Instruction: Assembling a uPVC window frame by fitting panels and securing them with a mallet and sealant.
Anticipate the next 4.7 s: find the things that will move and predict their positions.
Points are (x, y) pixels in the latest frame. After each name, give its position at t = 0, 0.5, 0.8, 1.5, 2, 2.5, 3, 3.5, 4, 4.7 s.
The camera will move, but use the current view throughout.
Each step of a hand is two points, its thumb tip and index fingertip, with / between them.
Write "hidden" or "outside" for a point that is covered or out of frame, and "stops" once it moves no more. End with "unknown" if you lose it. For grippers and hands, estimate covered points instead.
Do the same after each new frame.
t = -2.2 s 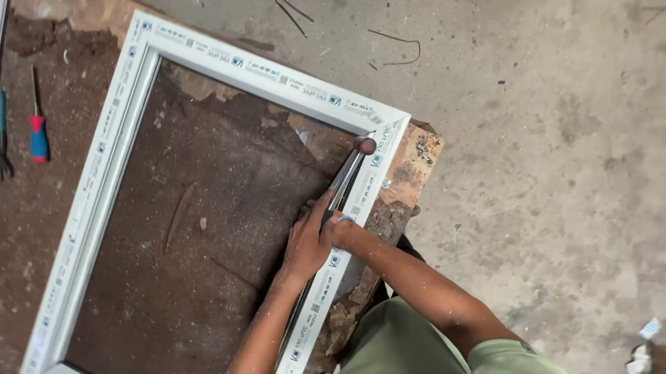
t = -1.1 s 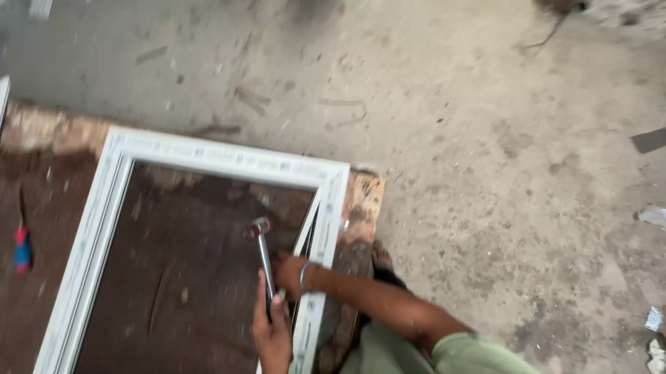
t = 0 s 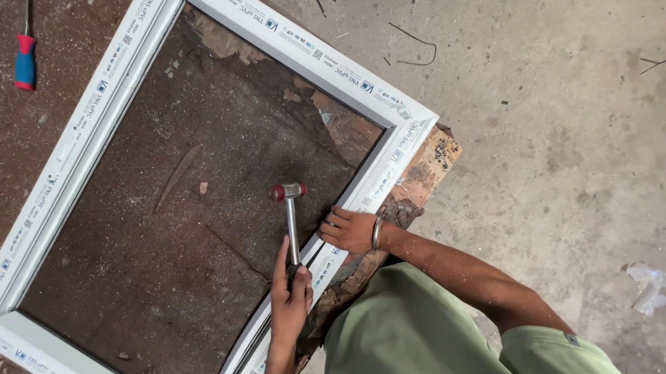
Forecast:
red-tipped mallet with steel handle: (293, 235) (360, 168) (376, 158) (391, 141) (379, 149) (388, 158) (288, 202) outside outside outside
white uPVC glazing bead strip: (303, 255) (301, 261) (307, 253) (302, 251) (308, 243) (312, 250) (299, 254) (283, 281) (260, 311) (249, 322)
left hand: (301, 270)/(283, 243) (358, 202)/(352, 183) (372, 197)/(368, 168) (373, 186)/(376, 159) (372, 184)/(376, 156) (368, 190)/(377, 159) (315, 242)/(289, 219) outside outside outside
right hand: (345, 264)/(322, 233) (344, 263)/(338, 254) (333, 253)/(325, 248) (323, 268)/(317, 262) (336, 246)/(322, 240) (339, 244)/(336, 234) (344, 263)/(313, 236) (299, 326)/(266, 293) (280, 346)/(251, 318) (268, 360)/(241, 333)

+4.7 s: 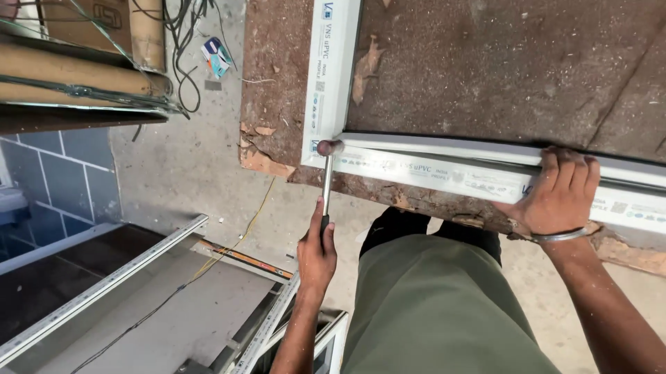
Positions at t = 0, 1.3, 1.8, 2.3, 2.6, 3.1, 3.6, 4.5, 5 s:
red-tipped mallet with steel handle: (327, 192) (345, 205) (366, 211) (340, 206) (351, 201) (322, 184) (388, 196) (416, 203) (409, 209)
white uPVC glazing bead strip: (578, 161) (578, 180) (576, 183) (586, 174) (578, 175) (582, 173) (583, 180) (592, 178) (574, 177)
left hand: (330, 226)/(318, 199) (341, 242)/(331, 212) (362, 256)/(355, 225) (355, 248)/(338, 216) (351, 244)/(340, 212) (339, 229)/(322, 196) (370, 233)/(364, 199) (399, 251)/(403, 211) (402, 254)/(395, 220)
right hand: (492, 197)/(552, 156) (495, 202)/(546, 172) (495, 202)/(545, 174) (497, 200)/(545, 177) (495, 199)/(544, 178) (500, 196)/(550, 176) (497, 202)/(546, 182) (495, 201)/(546, 176) (492, 208)/(527, 169)

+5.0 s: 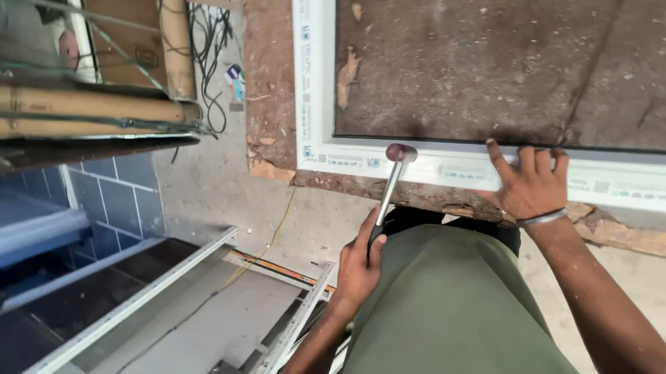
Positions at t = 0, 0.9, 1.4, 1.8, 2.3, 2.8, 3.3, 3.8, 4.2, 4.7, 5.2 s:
red-tipped mallet with steel handle: (386, 197) (343, 195) (315, 205) (349, 196) (336, 200) (326, 204) (338, 201) (398, 193) (411, 193) (390, 165) (601, 195)
white uPVC glazing bead strip: (546, 155) (529, 154) (494, 150) (527, 148) (535, 154) (546, 160) (549, 159) (551, 155) (559, 154) (529, 159) (622, 160)
left hand: (383, 240)/(374, 208) (344, 225)/(340, 220) (321, 226)/(325, 228) (343, 227)/(340, 235) (331, 232)/(323, 240) (331, 237)/(328, 238) (358, 228)/(354, 235) (386, 229)/(372, 234) (397, 231)/(382, 236) (387, 207)/(384, 222) (582, 244)/(570, 245)
right hand: (473, 193)/(500, 152) (440, 180)/(476, 145) (434, 180)/(467, 145) (440, 176)/(474, 143) (442, 177)/(476, 144) (444, 181)/(477, 146) (448, 182)/(479, 146) (444, 183)/(478, 148) (447, 185)/(479, 151) (493, 193)/(519, 158) outside

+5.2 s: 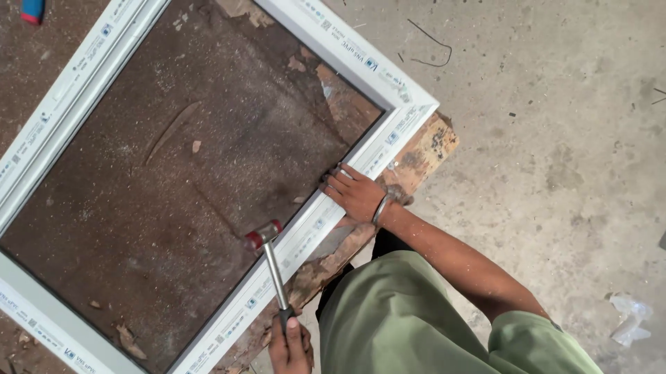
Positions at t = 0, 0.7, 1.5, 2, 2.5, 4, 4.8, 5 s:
red-tipped mallet with steel handle: (276, 278) (390, 158) (389, 158) (351, 182) (333, 197) (330, 233) (310, 257) (279, 281)
white uPVC glazing bead strip: (291, 231) (288, 246) stops
left hand: (290, 316)/(299, 313) (401, 184)/(384, 190) (395, 188)/(390, 198) (379, 202)/(376, 217) (371, 221)/(372, 234) (347, 256)/(347, 273) (328, 284)/(328, 301) (315, 302)/(317, 314)
right hand: (332, 228)/(323, 188) (344, 191)/(335, 173) (342, 187)/(336, 178) (343, 200)/(332, 186) (345, 199)/(332, 184) (348, 228)/(333, 221) (338, 241)/(321, 234) (338, 244)/(322, 238)

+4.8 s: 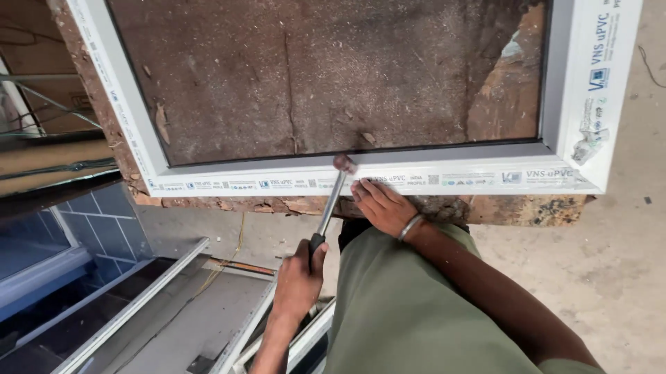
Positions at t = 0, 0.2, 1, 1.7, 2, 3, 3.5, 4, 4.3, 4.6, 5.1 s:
red-tipped mallet with steel handle: (329, 208) (288, 209) (227, 212) (256, 229) (233, 208) (232, 229) (226, 232) (247, 210) (211, 229) (235, 225) (205, 226)
left hand: (324, 245)/(313, 254) (301, 255)/(298, 259) (242, 254)/(244, 263) (247, 255)/(241, 263) (233, 250)/(238, 258) (263, 270)/(245, 241) (249, 265)/(229, 242) (249, 259)/(228, 237) (225, 273)/(213, 248) (237, 262)/(229, 237) (211, 267)/(204, 246)
right hand: (364, 208)/(355, 190) (361, 209)/(352, 193) (354, 200)/(349, 194) (355, 201)/(353, 199) (350, 197)/(349, 182) (341, 189)/(362, 159) (337, 192)/(361, 163) (322, 201)/(330, 164) (303, 199)/(308, 164) (303, 200)/(309, 164) (303, 194)/(309, 163)

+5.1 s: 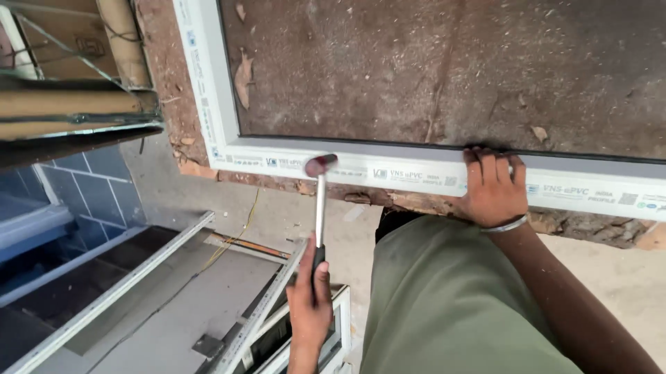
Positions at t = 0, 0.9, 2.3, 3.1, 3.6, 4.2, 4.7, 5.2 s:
red-tipped mallet with steel handle: (319, 214) (262, 204) (207, 199) (241, 186) (227, 201) (225, 178) (367, 144) outside
left hand: (328, 265)/(317, 238) (274, 251)/(258, 226) (230, 225)/(215, 212) (252, 217)/(238, 205) (246, 208)/(238, 208) (249, 193)/(236, 191) (388, 191)/(369, 161) (660, 257)/outside

